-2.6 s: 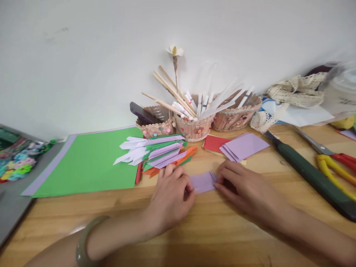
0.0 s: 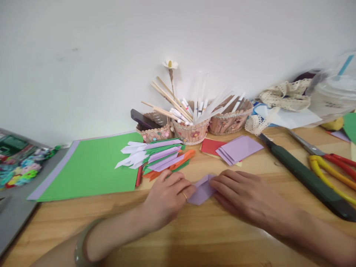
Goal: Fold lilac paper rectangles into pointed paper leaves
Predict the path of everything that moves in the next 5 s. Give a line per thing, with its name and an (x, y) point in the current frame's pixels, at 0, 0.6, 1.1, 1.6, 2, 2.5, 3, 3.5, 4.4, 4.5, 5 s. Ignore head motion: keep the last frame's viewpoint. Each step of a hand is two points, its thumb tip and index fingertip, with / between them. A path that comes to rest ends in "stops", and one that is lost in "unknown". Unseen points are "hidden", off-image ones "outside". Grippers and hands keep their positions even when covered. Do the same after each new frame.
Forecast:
left hand: (190, 189)/(197, 188) (190, 189)/(193, 191) (193, 197)/(191, 197) (193, 195)/(193, 196) (191, 192)/(190, 196) (191, 192)/(189, 197) (194, 190)/(202, 191) (193, 206)/(200, 193) (193, 205)/(201, 195) (195, 206)/(203, 198) (201, 205)/(202, 201)
right hand: (217, 191)/(211, 188) (216, 190)/(208, 186) (219, 189)/(216, 193) (217, 186)/(216, 191) (216, 182)/(217, 189) (218, 183)/(219, 190) (216, 197)/(202, 188) (219, 192)/(201, 178) (216, 192)/(204, 173) (216, 194)/(205, 188) (216, 197)/(215, 198)

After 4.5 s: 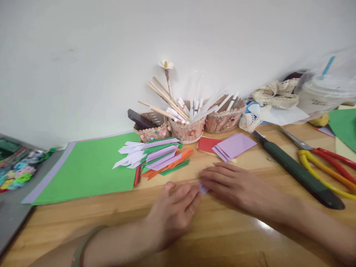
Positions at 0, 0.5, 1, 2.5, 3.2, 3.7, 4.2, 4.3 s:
lilac paper piece: (202, 188) (199, 188) (198, 187) (200, 181) (196, 188) (196, 180) (175, 151) (165, 148)
left hand: (193, 202)/(200, 194) (199, 200)/(199, 197) (193, 188)/(198, 188) (189, 187)/(191, 189) (194, 189)/(190, 193) (187, 182)/(188, 185) (158, 153)/(161, 156) (151, 148)/(151, 148)
right hand: (213, 189)/(202, 184) (213, 192)/(212, 194) (206, 181)/(205, 185) (215, 166)/(208, 166) (206, 190)/(206, 194) (218, 177)/(213, 184) (227, 157)/(220, 160) (232, 151)/(225, 152)

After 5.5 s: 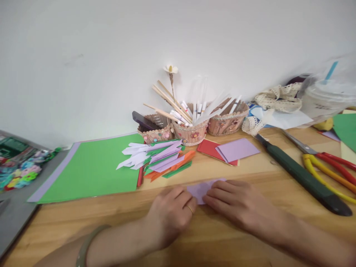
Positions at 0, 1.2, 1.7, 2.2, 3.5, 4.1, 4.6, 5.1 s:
lilac paper piece: (205, 191) (209, 188) (210, 188) (209, 187) (208, 188) (208, 187) (212, 183) (211, 179)
left hand: (193, 199)/(193, 205) (194, 191)/(196, 197) (192, 190)/(196, 194) (189, 189)/(191, 192) (190, 188)/(191, 191) (189, 187)/(191, 192) (198, 190)/(210, 188) (199, 194)/(209, 185)
right hand: (211, 203)/(207, 206) (223, 185)/(228, 190) (226, 183)/(223, 179) (226, 181)/(227, 181) (225, 180)/(230, 187) (226, 181)/(225, 178) (229, 178)/(227, 180) (234, 201)/(215, 189)

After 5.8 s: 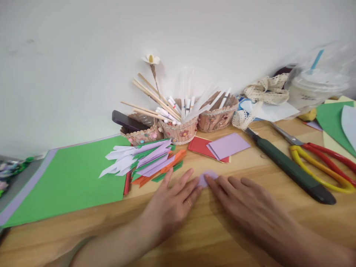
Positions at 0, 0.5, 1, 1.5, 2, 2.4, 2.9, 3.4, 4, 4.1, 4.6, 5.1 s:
lilac paper piece: (203, 180) (197, 185) (198, 185) (198, 184) (198, 183) (194, 184) (192, 180) (198, 179) (196, 178) (195, 179) (201, 181) (201, 180)
left hand: (192, 202)/(201, 188) (186, 211)/(186, 198) (184, 212)/(187, 198) (185, 216)/(186, 198) (181, 216)/(185, 198) (183, 210)/(193, 192) (186, 206)/(196, 192) (187, 194)/(189, 190) (191, 213)/(195, 207) (191, 214)/(194, 208) (190, 216)/(196, 209) (191, 216)/(197, 205)
right hand: (232, 194)/(209, 177) (236, 196)/(214, 176) (237, 202)/(212, 186) (240, 192)/(218, 177) (213, 178)/(209, 172) (213, 188)/(212, 194) (211, 204)/(196, 202) (204, 200)/(205, 203) (207, 193)/(206, 202) (207, 191)/(206, 201) (205, 194)/(207, 202) (207, 191)/(207, 199)

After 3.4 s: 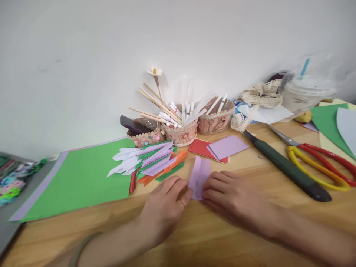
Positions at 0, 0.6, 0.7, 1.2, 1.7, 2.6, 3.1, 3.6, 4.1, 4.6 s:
lilac paper piece: (199, 177) (196, 177) (196, 178) (202, 180) (201, 178) (200, 178) (203, 178) (205, 178) (204, 179) (203, 201)
left hand: (188, 191)/(190, 188) (191, 209)/(196, 204) (191, 209)/(195, 206) (190, 211)/(196, 206) (191, 211)/(198, 202) (195, 203)/(196, 202) (194, 202)/(193, 200) (194, 201)/(193, 200) (192, 196)/(188, 192) (187, 194)/(191, 189)
right hand: (204, 196)/(205, 201) (207, 191)/(206, 199) (207, 189)/(206, 198) (206, 192)/(207, 200) (207, 190)/(207, 197) (206, 187)/(204, 193) (217, 195)/(215, 205) (216, 198)/(202, 201) (218, 195)/(208, 200) (208, 208)/(201, 209)

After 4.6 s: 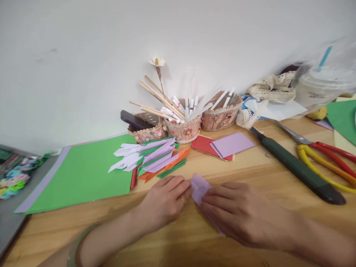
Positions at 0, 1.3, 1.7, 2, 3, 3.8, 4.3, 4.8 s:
lilac paper piece: (206, 200) (217, 210) (216, 211) (216, 210) (216, 213) (217, 212) (216, 211) (203, 180)
left hand: (190, 193)/(194, 187) (194, 194)/(197, 190) (195, 192)/(196, 190) (196, 193)/(196, 191) (201, 192)/(192, 190) (192, 199)/(200, 190) (190, 199)/(200, 190) (189, 200)/(199, 192)
right hand: (212, 208)/(204, 208) (210, 188)/(204, 188) (210, 189)/(205, 191) (211, 190)/(207, 192) (207, 191)/(207, 192) (216, 191)/(200, 189) (236, 196)/(227, 205) (214, 190)/(208, 198)

